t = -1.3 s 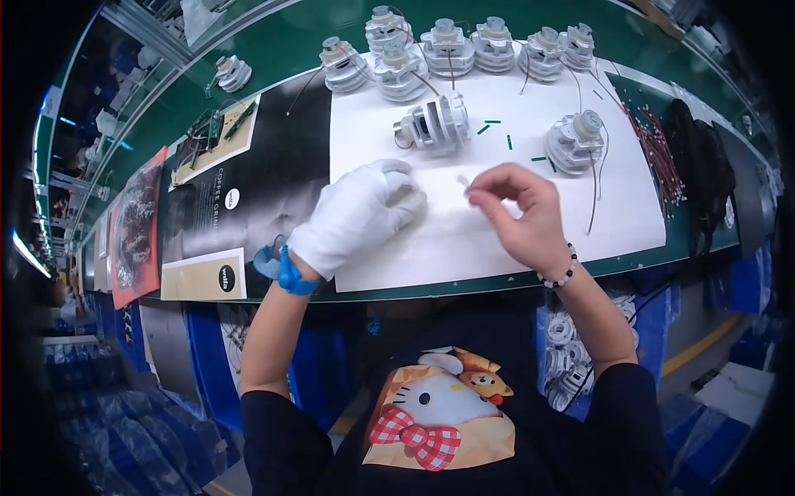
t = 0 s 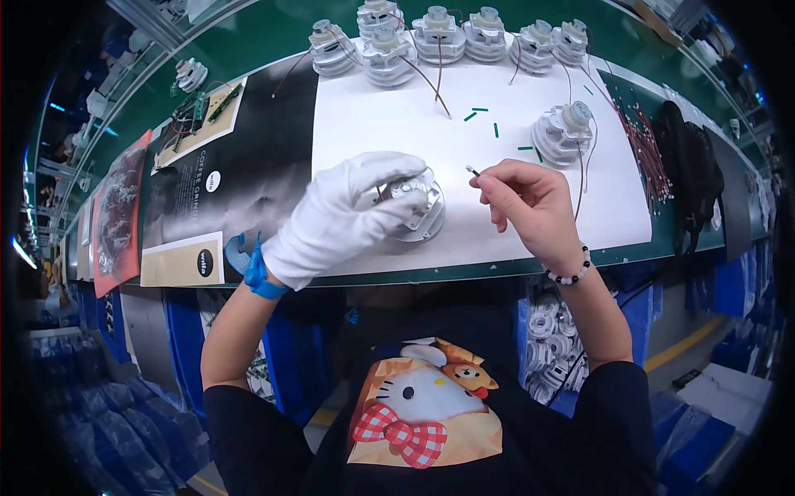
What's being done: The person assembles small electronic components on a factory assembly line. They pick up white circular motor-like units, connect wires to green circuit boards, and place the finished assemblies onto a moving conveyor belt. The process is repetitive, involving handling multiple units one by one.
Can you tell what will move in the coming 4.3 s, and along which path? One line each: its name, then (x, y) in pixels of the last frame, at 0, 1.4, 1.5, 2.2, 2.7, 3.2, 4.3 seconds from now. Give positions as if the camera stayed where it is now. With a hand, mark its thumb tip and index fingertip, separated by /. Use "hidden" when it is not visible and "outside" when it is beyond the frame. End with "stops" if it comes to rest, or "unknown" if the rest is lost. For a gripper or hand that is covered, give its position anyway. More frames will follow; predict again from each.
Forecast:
white round motor unit: (412, 206) (405, 189) (407, 187) (402, 184) (392, 188) (398, 188) (398, 188)
red and black wire with white connectors: (477, 177) (435, 195) (434, 196) hidden hidden (463, 205) (476, 221)
left hand: (417, 209)/(417, 170) (408, 189)/(416, 151) (409, 191)/(417, 152) (403, 188)/(411, 158) (387, 187)/(392, 161) (266, 179)/(260, 147) (203, 193)/(198, 174)
right hand: (482, 185)/(470, 180) (438, 207)/(438, 209) (437, 206)/(437, 206) (427, 202)/(421, 206) (415, 199)/(413, 212) (486, 230)/(476, 223) (482, 253)/(481, 255)

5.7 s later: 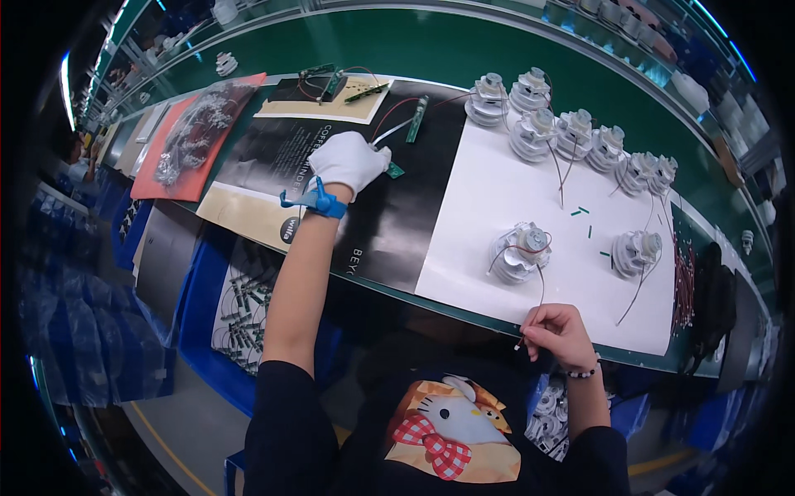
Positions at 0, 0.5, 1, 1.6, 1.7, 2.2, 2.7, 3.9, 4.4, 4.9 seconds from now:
white round motor unit: (522, 253) (522, 253) (522, 253) (522, 253) (522, 253) (522, 253) (522, 253) (536, 267) (498, 279) (498, 279)
green circuit board pair with cables: (400, 136) (439, 159) (450, 203) (441, 291) (396, 289) (473, 319) (479, 322) stops
red and black wire with white connectors: (542, 295) (528, 303) (539, 297) (554, 279) (560, 271) (534, 284) (541, 289) (536, 314) (508, 317) (503, 325)
left hand: (391, 153)/(363, 161) (420, 160)/(396, 160) (429, 200)/(414, 213) (413, 300)/(406, 294) (395, 291)/(391, 281) (457, 324)/(453, 322) (464, 327)/(458, 324) (456, 312)/(452, 314) (457, 316)/(455, 319) (452, 317)/(451, 321)
right hand: (525, 330)/(525, 334) (509, 337)/(503, 339) (516, 325)/(515, 323) (518, 292)/(519, 295) (527, 288)/(529, 293) (488, 309)/(499, 305) (491, 306)/(499, 302) (505, 330)/(512, 326) (491, 323)/(500, 322) (487, 324)/(495, 325)

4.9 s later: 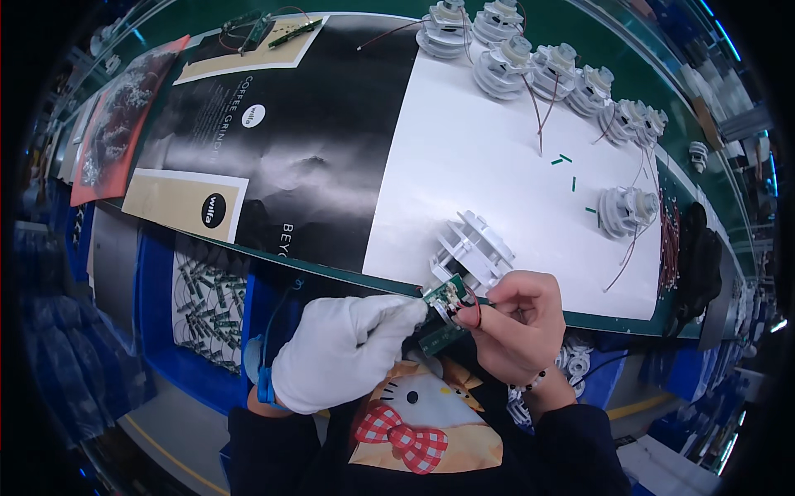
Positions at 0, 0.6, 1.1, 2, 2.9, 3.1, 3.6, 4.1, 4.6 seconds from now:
green circuit board pair with cables: (445, 303) (444, 300) (444, 296) (452, 295) (468, 295) (467, 294) (418, 321) (397, 323) (417, 261)
red and black wire with white connectors: (477, 310) (478, 309) (472, 304) (469, 270) stops
left hand: (411, 309)/(410, 311) (410, 314)/(412, 315) (415, 320)/(419, 316) (419, 279)/(421, 322) (441, 315)/(446, 301) (440, 318)/(444, 304) (389, 331)/(388, 325) (374, 322)/(380, 309) (381, 265)/(395, 268)
right hand: (457, 308)/(467, 312) (447, 312)/(460, 310) (460, 308)/(463, 305) (487, 318)/(520, 294) (472, 312)/(472, 274) (472, 311)/(472, 275) (496, 275)/(476, 253) (428, 250)/(428, 243) (502, 239)/(498, 234)

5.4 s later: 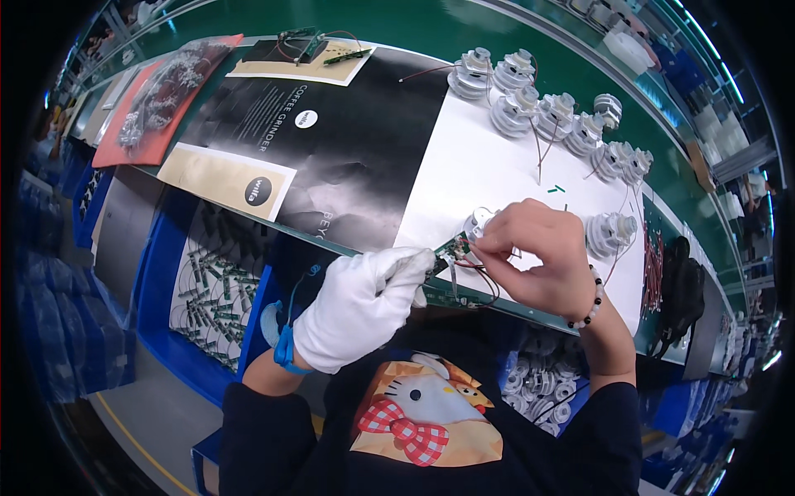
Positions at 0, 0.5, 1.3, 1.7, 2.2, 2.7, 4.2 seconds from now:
green circuit board pair with cables: (451, 255) (445, 257) (449, 267) (451, 268) (441, 256) (435, 262) (464, 279)
left hand: (423, 266)/(426, 264) (418, 269)/(422, 266) (420, 263)/(428, 252) (425, 262)/(431, 254) (412, 273)/(414, 261) (408, 273)/(411, 265) (434, 286)/(438, 249)
right hand: (483, 252)/(484, 249) (464, 266)/(470, 265) (542, 293)/(526, 277) (508, 294)/(511, 283) (474, 248)/(464, 242) (476, 264)/(466, 268) (469, 260)/(476, 248)

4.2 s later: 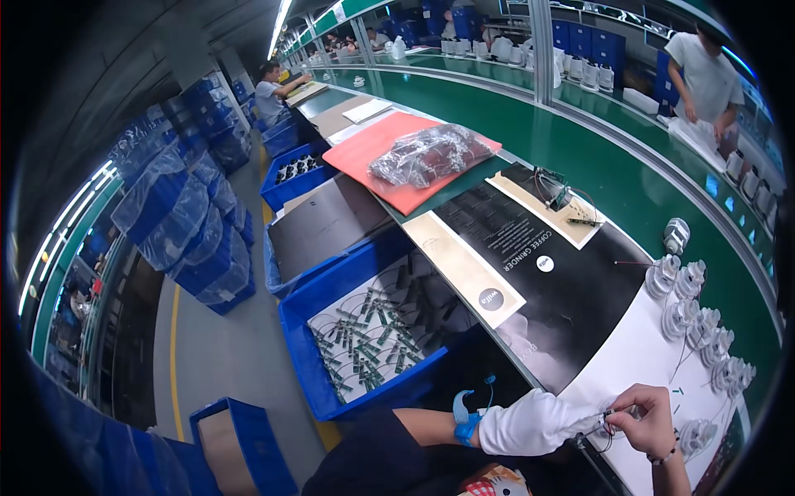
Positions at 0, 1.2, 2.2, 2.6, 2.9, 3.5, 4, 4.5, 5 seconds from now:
white round motor unit: (609, 428) (721, 287) (702, 264) stops
white round motor unit: (676, 236) (676, 236) (667, 264) (636, 395) (624, 397) (619, 388) (629, 391) (628, 389) (621, 390)
green circuit board pair with cables: (596, 429) (701, 249) stops
red and black wire with white connectors: hidden hidden hidden hidden hidden hidden hidden (668, 437) (657, 424)
left hand: (581, 425)/(598, 402) (547, 347)/(554, 323) (548, 353)/(555, 327) (605, 392)/(626, 369) (578, 393)/(598, 397) (594, 374)/(605, 372) (609, 374)/(647, 364) (612, 406)/(652, 369) (597, 405)/(630, 354)
right hand: (606, 418)/(614, 412) (715, 277)/(733, 269) (653, 313)/(655, 258) (616, 424)/(630, 367) (725, 445)/(729, 436) unknown

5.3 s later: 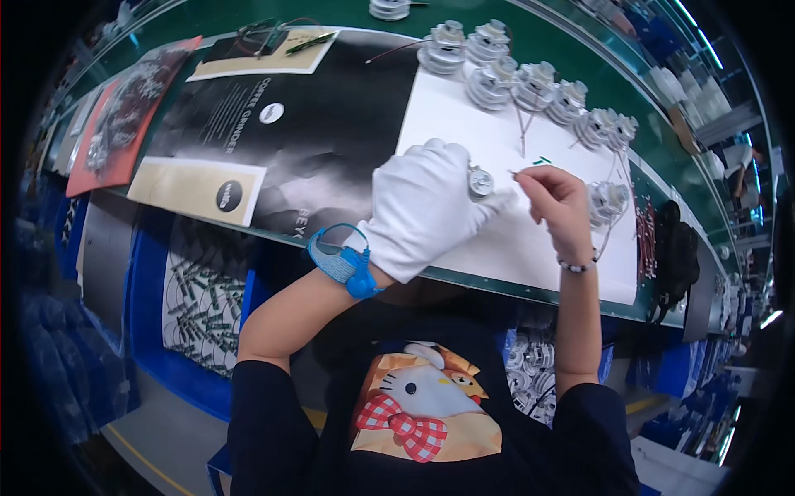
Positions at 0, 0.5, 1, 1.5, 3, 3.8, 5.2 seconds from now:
white round motor unit: (477, 185) (452, 217) (456, 217) (466, 216) stops
green circuit board pair with cables: (283, 41) (283, 41) (283, 41) (283, 41) (365, 160) (404, 286) (413, 281)
red and black wire with white connectors: (518, 176) (486, 264) (480, 260) hidden (487, 260) (488, 270) (494, 272)
left hand: (496, 204)/(455, 170) (463, 231)/(467, 189) (467, 229)/(467, 191) (465, 235)/(480, 182) (374, 185)/(355, 179) (424, 315)/(399, 324) (442, 311)/(433, 309)
right hand: (523, 183)/(517, 181) (472, 256)/(472, 254) (469, 250)/(472, 249) (470, 247)/(470, 243) (478, 311)/(473, 307) (457, 303)/(466, 300) (467, 308)/(465, 285)

